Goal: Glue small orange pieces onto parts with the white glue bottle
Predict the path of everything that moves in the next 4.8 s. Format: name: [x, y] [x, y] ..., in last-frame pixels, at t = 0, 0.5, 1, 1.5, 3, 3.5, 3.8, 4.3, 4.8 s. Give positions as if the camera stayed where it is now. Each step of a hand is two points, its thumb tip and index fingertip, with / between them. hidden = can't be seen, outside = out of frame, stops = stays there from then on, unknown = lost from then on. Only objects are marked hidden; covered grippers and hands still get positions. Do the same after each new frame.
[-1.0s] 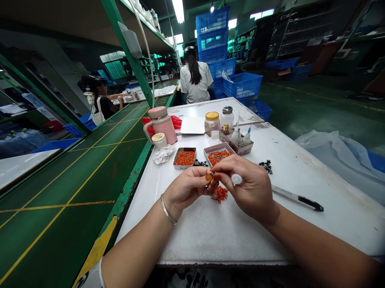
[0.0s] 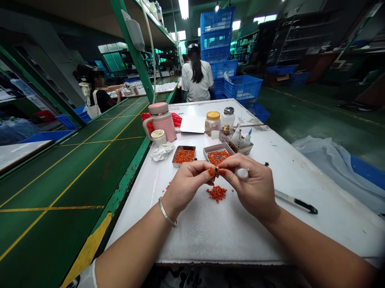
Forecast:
white glue bottle: [242, 174] [240, 174] [241, 175] [241, 175] [242, 163] [238, 166] stops
small black stemmed part: [216, 172] [215, 172] [217, 172] [215, 172] [214, 165] [216, 172] [211, 167] stops
left hand: [220, 171]/[220, 176] [220, 171]/[221, 176] [220, 171]/[222, 177] [221, 171]/[221, 176] [213, 167]/[214, 161] [221, 174]/[220, 174] [214, 166]/[212, 165] [214, 166]/[213, 165] [212, 165]/[211, 163]
right hand: [218, 169]/[218, 170] [218, 171]/[218, 169] [219, 171]/[219, 173] [220, 170]/[217, 169] [220, 161]/[220, 162] [217, 165]/[215, 164] stops

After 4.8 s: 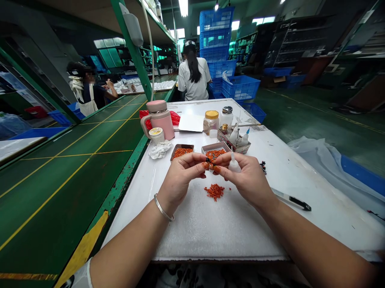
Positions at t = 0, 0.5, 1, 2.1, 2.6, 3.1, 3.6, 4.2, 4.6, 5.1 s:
right hand: [214, 166]/[214, 165] [214, 166]/[215, 164] [216, 164]/[216, 159] [216, 165]/[217, 162] [216, 165]/[217, 162] [216, 165]/[217, 162] [216, 165]/[217, 162] [217, 163]/[220, 162] [217, 162]/[221, 164] [219, 159]/[223, 163]

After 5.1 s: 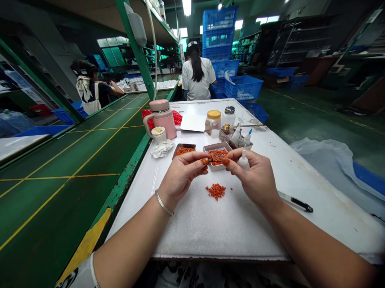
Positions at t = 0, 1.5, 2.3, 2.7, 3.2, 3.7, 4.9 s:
white glue bottle: [244, 162] [245, 168] [245, 165] [243, 163] [247, 157] [265, 160] [268, 149]
small black stemmed part: [215, 160] [217, 165] [217, 163] [216, 160] [220, 159] [253, 170] hidden
left hand: [209, 160]/[210, 156] [216, 167]/[211, 164] [214, 165]/[211, 161] [212, 161]/[209, 158] [211, 163]/[209, 159] [208, 162]/[207, 159] unknown
right hand: [222, 158]/[225, 163] [218, 168]/[224, 163] [220, 164]/[222, 161] [220, 163]/[221, 160] [226, 158]/[228, 157] [261, 168]/[256, 168] [258, 153]/[256, 153]

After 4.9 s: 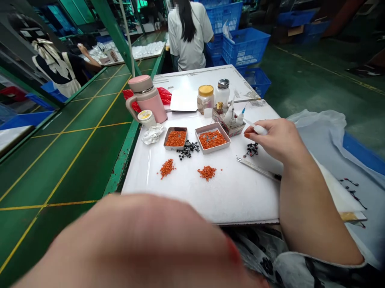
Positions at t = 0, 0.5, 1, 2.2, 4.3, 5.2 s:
white glue bottle: [259, 130] [251, 125] [250, 126] [231, 143] [220, 153] [232, 134]
right hand: [248, 134]/[247, 134] [241, 129]/[241, 126] [238, 128]/[235, 128] [216, 142]/[215, 143] [205, 151]/[203, 149] [224, 135]/[230, 128]

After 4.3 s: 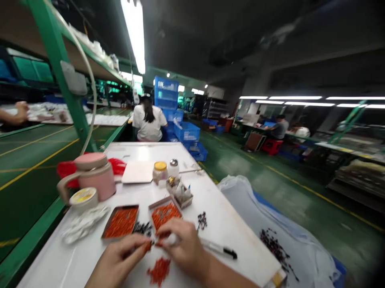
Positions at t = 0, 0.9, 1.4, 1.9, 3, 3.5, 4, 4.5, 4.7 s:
white glue bottle: [173, 239] [182, 216] [189, 221] hidden [183, 225] stops
right hand: [157, 242]/[156, 237] [175, 218]/[180, 208] [180, 226]/[185, 216] unknown

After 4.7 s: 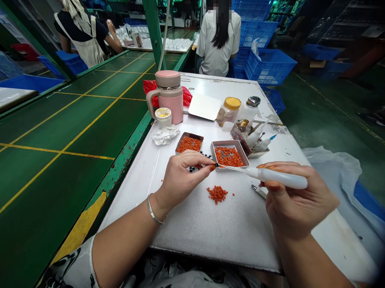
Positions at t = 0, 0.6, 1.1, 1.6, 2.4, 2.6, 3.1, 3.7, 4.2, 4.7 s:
white glue bottle: [279, 178] [279, 179] [278, 179] [283, 156] [240, 192] [239, 193] [238, 193] [242, 189] [255, 171] [248, 173]
small black stemmed part: [217, 165] [217, 165] [217, 165] [213, 160] [211, 159] [213, 160] [213, 160] [216, 165] [223, 172] [223, 174]
left hand: [214, 166]/[218, 166] [215, 166]/[218, 166] [215, 167]/[218, 166] [213, 164]/[213, 161] [211, 161]/[212, 158] [210, 162]/[213, 159] [211, 163]/[213, 160] [214, 167]/[217, 166] [221, 174]/[225, 175] [220, 173]/[224, 174]
right hand: [266, 177]/[272, 170] [266, 178]/[273, 169] [265, 178]/[273, 170] [268, 161]/[282, 152] [241, 194]/[238, 196] [240, 194]/[236, 196] [237, 195]/[239, 199] [240, 192]/[239, 198] [231, 174]/[230, 175] [227, 174]/[228, 178]

